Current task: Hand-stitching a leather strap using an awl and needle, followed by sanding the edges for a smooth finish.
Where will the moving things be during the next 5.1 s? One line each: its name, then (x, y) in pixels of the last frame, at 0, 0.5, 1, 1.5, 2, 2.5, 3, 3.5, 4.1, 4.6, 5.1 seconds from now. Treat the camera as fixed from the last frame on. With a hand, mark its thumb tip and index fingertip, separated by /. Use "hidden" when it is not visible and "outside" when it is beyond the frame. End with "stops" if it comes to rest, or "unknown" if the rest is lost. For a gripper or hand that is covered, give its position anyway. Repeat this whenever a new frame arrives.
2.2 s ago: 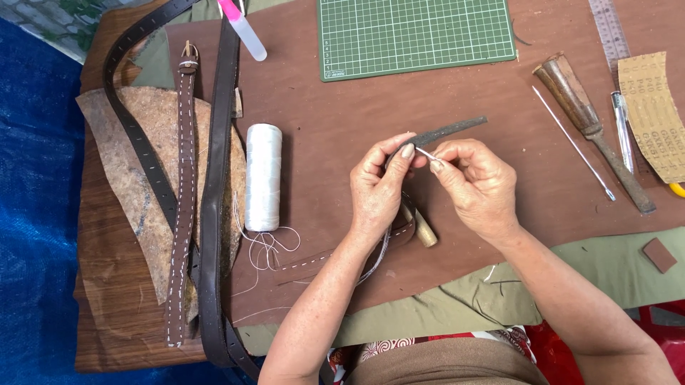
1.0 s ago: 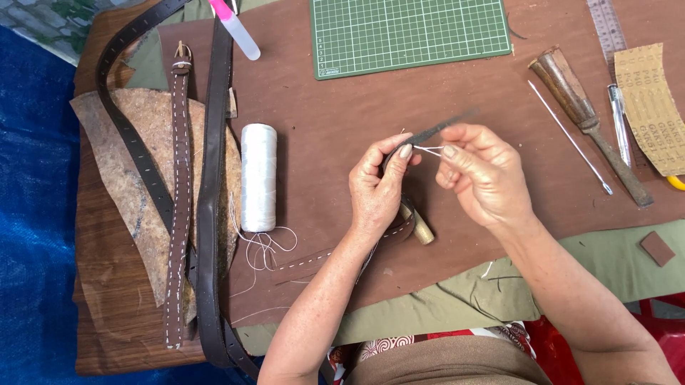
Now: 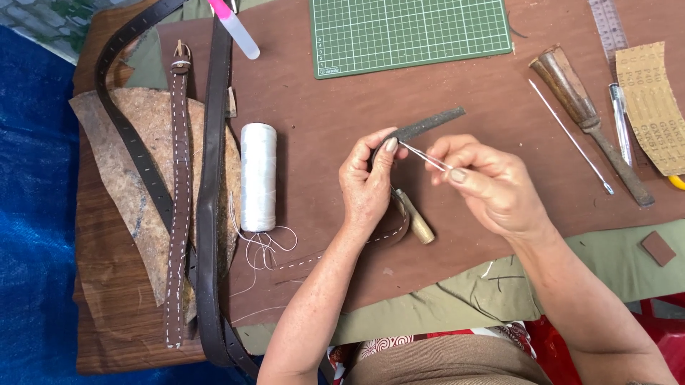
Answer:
brown leather strap with grey backing, partly stitched: (407, 133) (400, 130) (398, 131) (399, 129) (425, 152) (437, 160) (427, 148) (415, 134) (332, 133) (387, 143) (402, 145)
awl with light wooden handle: (412, 215) (412, 215) (412, 215) (412, 215) (412, 215) (412, 215) (412, 215) (402, 203) (412, 233) (446, 233) (448, 233)
length of white stitching thread: (430, 159) (443, 152) (461, 160) (480, 136) (512, 138) stops
left hand: (391, 140)/(393, 126) (387, 141)/(392, 132) (384, 140)/(390, 131) (384, 140)/(387, 126) (405, 158)/(416, 145) (429, 168)/(424, 139) (410, 156)/(410, 141) (402, 148)/(395, 124) (328, 144)/(314, 128) (380, 155)/(374, 140) (394, 154)/(389, 140)
right hand: (453, 175)/(444, 176) (484, 155)/(477, 157) (503, 157)/(488, 156) (546, 108)/(548, 109) (491, 127)/(463, 132) (455, 148)/(463, 129) (483, 116)/(473, 116) (403, 219)/(406, 200) (395, 243)/(401, 237) (434, 246)/(432, 241) (432, 239)/(430, 244)

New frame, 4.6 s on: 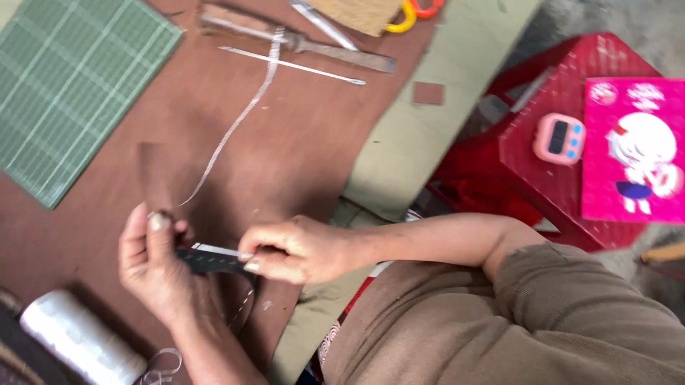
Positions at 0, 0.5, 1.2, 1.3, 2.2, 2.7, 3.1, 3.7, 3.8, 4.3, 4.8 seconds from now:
brown leather strap with grey backing, partly stitched: (158, 203) (172, 195) (172, 194) (172, 194) (191, 183) (178, 198) (169, 200) (173, 193) stops
awl with light wooden handle: (242, 255) (251, 248) (252, 247) (252, 246) (262, 237) (201, 269) (186, 273) (189, 259) (184, 257) (159, 262) (175, 269)
left hand: (161, 219)/(143, 211) (170, 209)/(156, 200) (169, 208)/(156, 199) (170, 208)/(158, 200) (189, 202)/(174, 189) (175, 216)/(153, 201) (173, 219)/(153, 202) (173, 213)/(154, 196) (170, 214)/(154, 198) (189, 214)/(155, 208) (174, 212)/(161, 197)
right hand: (252, 266)/(249, 263) (254, 257)/(262, 258) (253, 255)/(263, 257) (255, 255)/(262, 256) (266, 233)/(261, 230) (212, 220)/(216, 228) (203, 221)/(194, 206) (209, 196)/(207, 188) (204, 187)/(205, 177) (189, 178)/(224, 182) (209, 200)/(193, 198)

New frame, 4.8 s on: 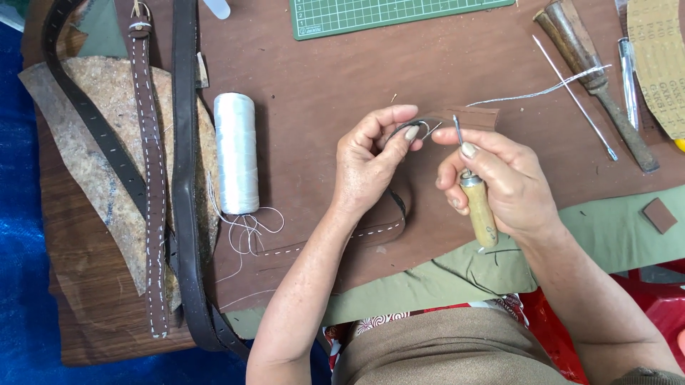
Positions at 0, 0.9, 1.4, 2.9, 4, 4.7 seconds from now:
brown leather strap with grey backing, partly stitched: (428, 119) (426, 145) (421, 147) (432, 139) (494, 149) (473, 161)
awl with light wooden handle: (474, 190) (479, 204) (482, 216) (428, 156) (445, 180) hidden
left hand: (411, 132)/(412, 112) (439, 154)/(436, 125) (433, 155)/(427, 128) (409, 151)/(411, 136) (442, 166)/(447, 171) (461, 187)/(457, 180)
right hand: (462, 148)/(439, 134) (453, 162)/(434, 138) (457, 173)/(439, 133) (424, 163)/(408, 158) (464, 141)/(452, 148) (487, 142)/(478, 171)

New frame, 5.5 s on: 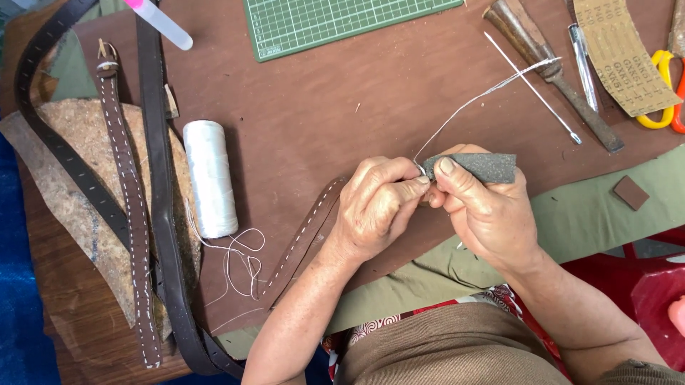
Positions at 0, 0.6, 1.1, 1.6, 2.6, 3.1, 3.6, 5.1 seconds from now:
brown leather strap with grey backing, partly stitched: (431, 167) (431, 168) (437, 172) (440, 175) (434, 176) (438, 179) (402, 177) (411, 168)
left hand: (423, 185)/(424, 182) (424, 179)/(426, 182) (428, 182)/(430, 185) (423, 195)/(425, 191) (424, 188)/(428, 184) (441, 216)/(419, 157) (412, 190)/(405, 194) (414, 174)/(414, 183)
right hand: (437, 159)/(439, 185) (442, 166)/(442, 191) (449, 170)/(447, 195) (453, 164)/(447, 198) (449, 154)/(433, 183) (469, 153)/(459, 188) (414, 156)/(409, 191) (440, 138)/(425, 166)

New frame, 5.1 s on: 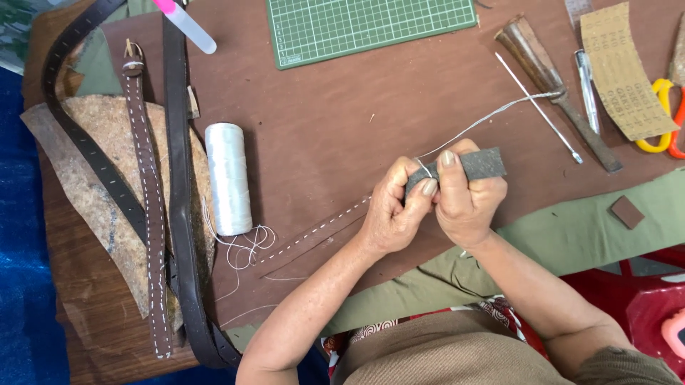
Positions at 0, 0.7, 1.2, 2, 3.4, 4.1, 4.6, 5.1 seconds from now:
brown leather strap with grey backing, partly stitched: (426, 174) (435, 159) (433, 155) (431, 173) (348, 145) (376, 135) (397, 149) (406, 157)
awl with light wooden handle: hidden hidden hidden hidden (417, 175) (424, 178) (399, 172) hidden
left hand: (431, 180)/(429, 188) (427, 161)/(431, 180) (424, 160)/(434, 180) (437, 179)/(436, 190) (365, 140)/(355, 135) (369, 145)/(369, 144) (388, 164)/(395, 167) (417, 166)/(408, 173)
right hand: (454, 148)/(439, 173) (461, 141)/(447, 178) (455, 143)/(440, 179) (466, 155)/(456, 190) (432, 181)/(414, 173) (434, 179)/(426, 180) (434, 147)/(425, 172) (408, 139)/(408, 163)

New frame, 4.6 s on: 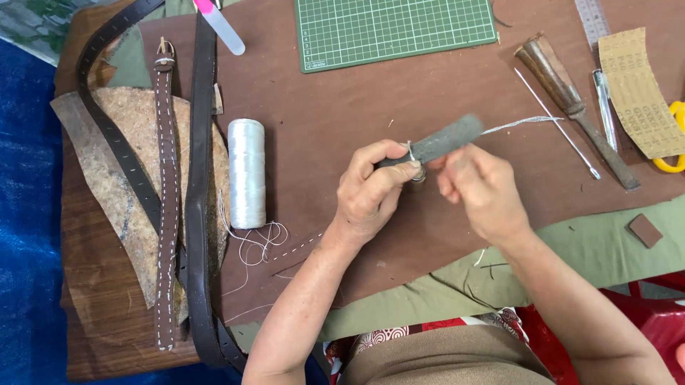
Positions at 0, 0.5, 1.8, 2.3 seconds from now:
left hand: (408, 167)/(415, 170) (438, 169)/(427, 177) (416, 165)/(422, 177) (401, 161)/(410, 167)
right hand: (453, 153)/(443, 179) (430, 143)/(428, 167) (438, 139)/(425, 165) (406, 193)/(414, 173)

